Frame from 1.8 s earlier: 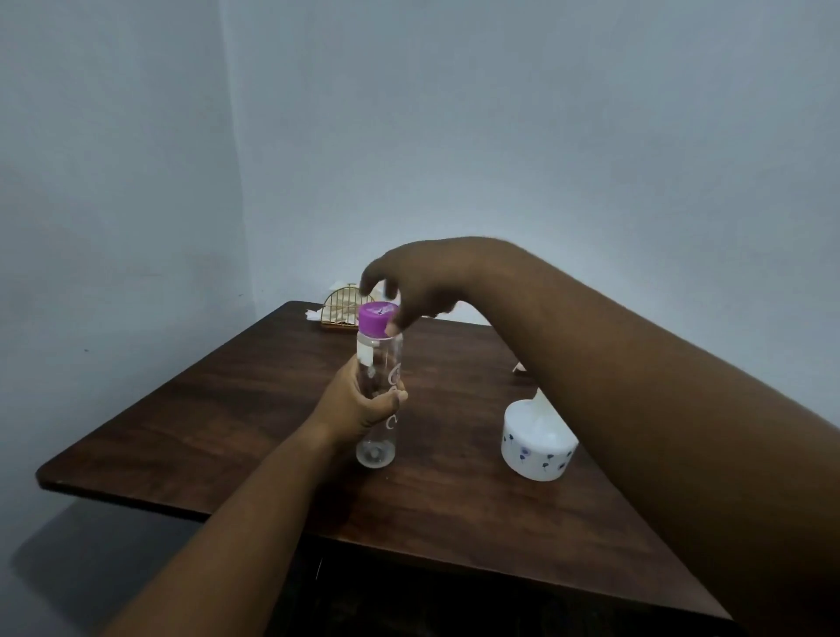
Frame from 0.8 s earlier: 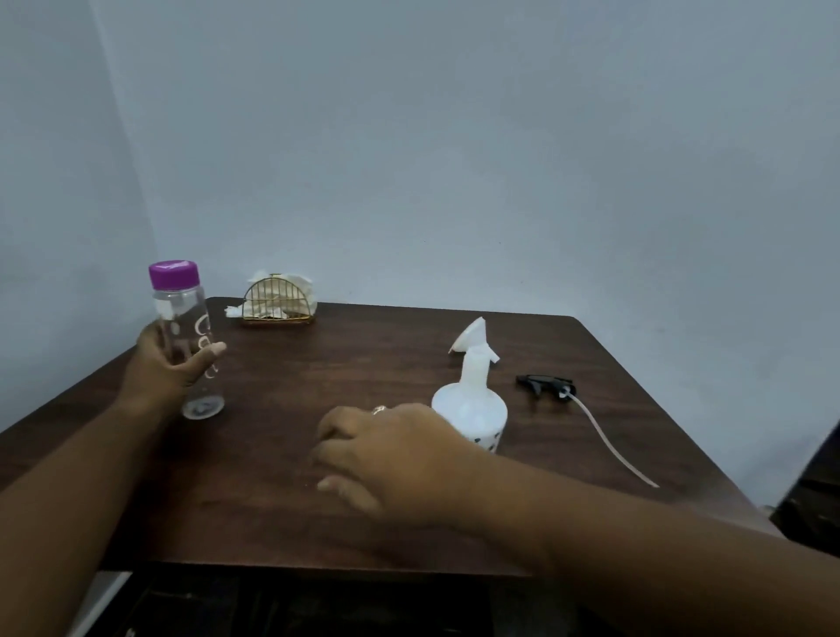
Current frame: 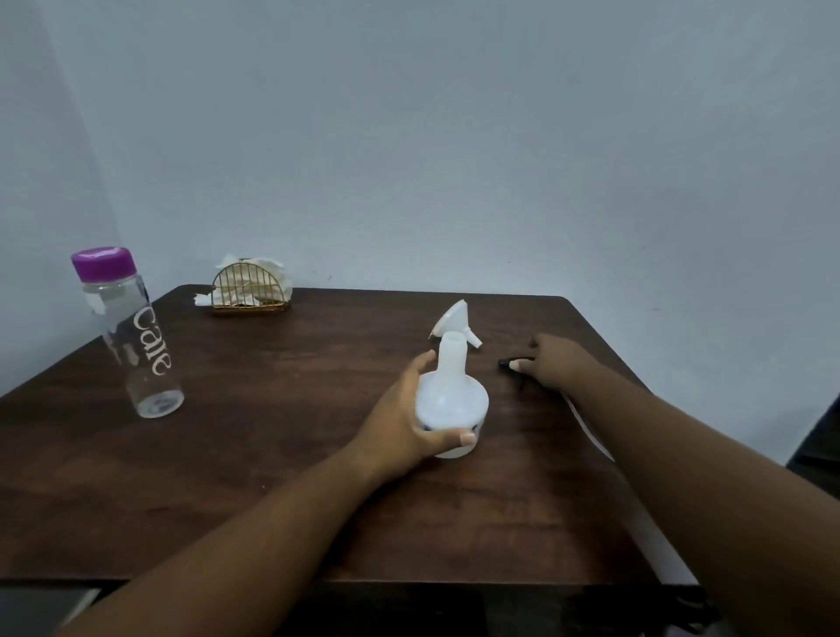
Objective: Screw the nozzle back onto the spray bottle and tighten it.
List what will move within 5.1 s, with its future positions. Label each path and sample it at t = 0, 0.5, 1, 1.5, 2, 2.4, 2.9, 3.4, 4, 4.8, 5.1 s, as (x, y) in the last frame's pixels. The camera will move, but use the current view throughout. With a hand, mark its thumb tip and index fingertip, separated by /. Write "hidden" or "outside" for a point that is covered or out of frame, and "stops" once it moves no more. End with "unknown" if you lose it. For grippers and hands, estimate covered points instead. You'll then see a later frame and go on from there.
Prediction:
black spray nozzle with tube: (520, 366) (518, 332) (539, 50) (471, 166) (436, 300) (446, 312) (449, 322) (441, 317) (438, 317) stops
left hand: (473, 439)/(443, 356) (478, 441)/(449, 370) (470, 442)/(448, 377) (472, 441)/(445, 375) (472, 439)/(448, 375) (471, 439)/(447, 371) (469, 438)/(445, 376) (475, 442)/(450, 373) (473, 435)/(460, 372) (473, 434)/(449, 373) (473, 434)/(452, 381)
right hand: (510, 364)/(533, 350) (524, 351)/(525, 323) (517, 128)/(529, 60) (470, 214)/(479, 155) (444, 335)/(456, 264) (448, 345)/(476, 278) (448, 355)/(456, 291) (423, 340)/(429, 338) (422, 344)/(441, 331) (426, 341)/(432, 337) (438, 339)/(433, 337)

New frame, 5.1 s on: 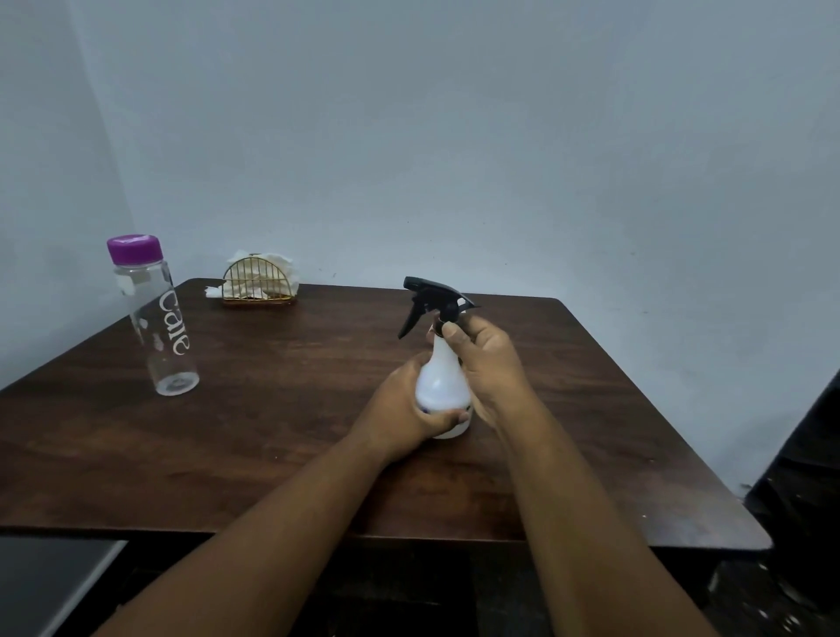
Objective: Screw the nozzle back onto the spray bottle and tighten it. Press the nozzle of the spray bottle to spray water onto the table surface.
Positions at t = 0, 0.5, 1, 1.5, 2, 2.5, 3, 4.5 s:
white patterned spray bottle: (444, 387) (442, 389) (440, 388) (426, 369) (427, 367) (428, 360) (429, 366) (454, 417)
black spray nozzle with tube: (437, 299) (439, 297) (434, 295) (411, 287) (420, 290) (422, 287) (426, 288) (401, 343)
white plastic funnel: (440, 317) (440, 317) (440, 317) (440, 317) (465, 292) (503, 306) stops
left hand: (469, 413)/(451, 364) (470, 414)/(448, 360) (466, 408)/(448, 367) (450, 388)/(414, 342) (450, 402)/(402, 344) (451, 386)/(408, 329) (455, 384)/(400, 329) (472, 415)/(444, 402)
right hand: (438, 326)/(434, 323) (441, 330)/(431, 324) (430, 329)/(425, 326) (485, 330)/(493, 328) (486, 294)/(495, 300) (515, 292)/(520, 299) (458, 284)/(433, 319) (382, 324)/(388, 347)

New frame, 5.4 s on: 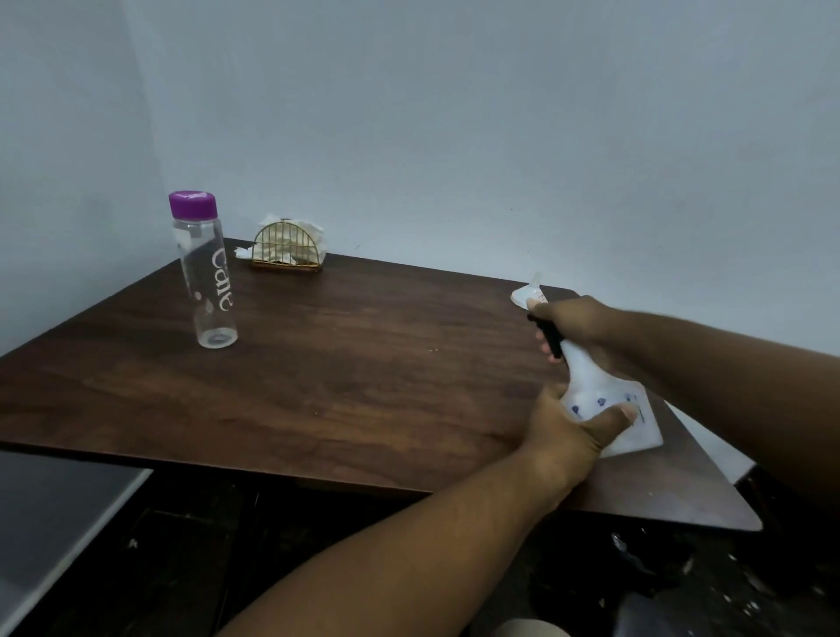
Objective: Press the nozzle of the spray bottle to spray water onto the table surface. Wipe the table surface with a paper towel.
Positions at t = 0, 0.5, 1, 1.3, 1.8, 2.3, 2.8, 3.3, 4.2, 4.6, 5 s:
white patterned spray bottle: (604, 401) (574, 401) (600, 402) (577, 401) (479, 299) (445, 255) (443, 276) (447, 270) stops
black spray nozzle with tube: (547, 328) (504, 335) (532, 336) (511, 332) (478, 218) (449, 190) (449, 216) stops
white paper towel: hidden hidden hidden hidden hidden hidden hidden (313, 232) (340, 195) (386, 210) (441, 304)
left hand: (626, 418)/(614, 410) (611, 408)/(566, 393) (622, 410)/(580, 400) (605, 414)/(555, 391) (508, 320)/(464, 284) (459, 275)/(435, 243) (453, 288)/(434, 264) (309, 235)/(310, 229) (328, 180)/(333, 185) (387, 174)/(382, 183) (447, 259)/(438, 281)
right hand: (529, 305)/(531, 327) (480, 309)/(487, 347) (506, 312)/(516, 335) (488, 304)/(491, 330) (469, 288)/(468, 287) (445, 236)/(446, 238) (441, 262)/(447, 260) (360, 229)/(353, 227) (349, 187)/(345, 194) (404, 178)/(411, 186) (458, 265)/(453, 268)

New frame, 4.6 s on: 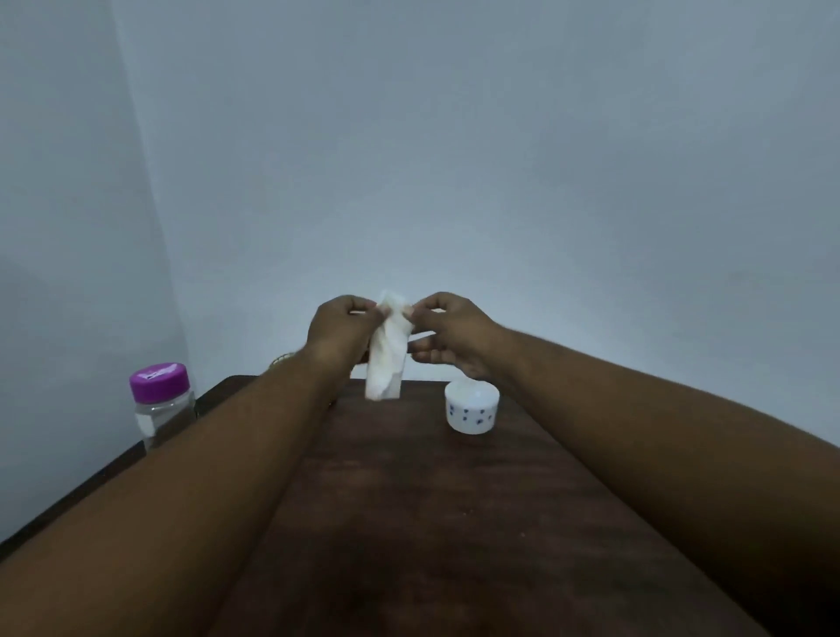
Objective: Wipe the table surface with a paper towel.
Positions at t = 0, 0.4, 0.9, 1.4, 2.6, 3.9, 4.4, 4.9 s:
white paper towel: (388, 345) (467, 470) (497, 506) (560, 446) (287, 508) (389, 536) outside (405, 540)
left hand: (386, 306)/(382, 315) (466, 412)/(459, 437) (489, 468)/(489, 489) (525, 486)/(529, 470) (257, 529)/(266, 504) (252, 597)/(269, 549) (256, 588)/(266, 545) (252, 607)/(264, 555)
right hand: (404, 309)/(415, 315) (482, 413)/(476, 416) (526, 438)/(527, 441) (599, 446)/(613, 465) (257, 562)/(252, 516) (351, 586)/(353, 532) outside/(825, 636) (345, 572)/(362, 527)

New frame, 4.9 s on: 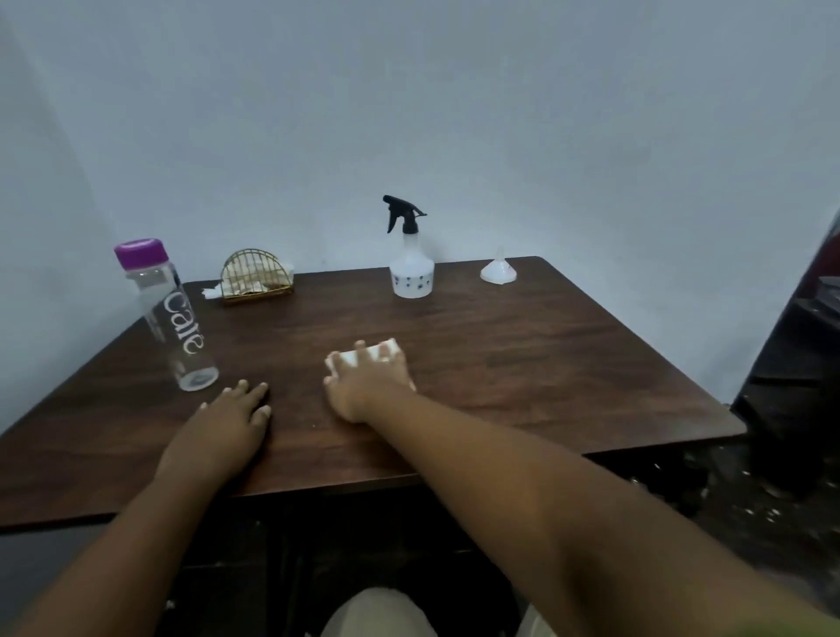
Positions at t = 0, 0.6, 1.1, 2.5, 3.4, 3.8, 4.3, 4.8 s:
white paper towel: (369, 356) (409, 315) (299, 340) (282, 382) (354, 353) (374, 349) (391, 358) (582, 336)
left hand: (265, 405)/(264, 380) (215, 439)/(231, 399) (217, 439)/(235, 401) (236, 400)/(222, 376) (375, 371)/(377, 351) (366, 376)/(364, 359) (396, 360)/(389, 342) (578, 341)/(578, 329)
right hand: (328, 376)/(336, 356) (371, 327)/(387, 311) (283, 365)/(275, 343) (282, 347)/(248, 371) (384, 303)/(325, 333) (397, 294)/(338, 324) (395, 365)/(364, 345) (576, 337)/(583, 322)

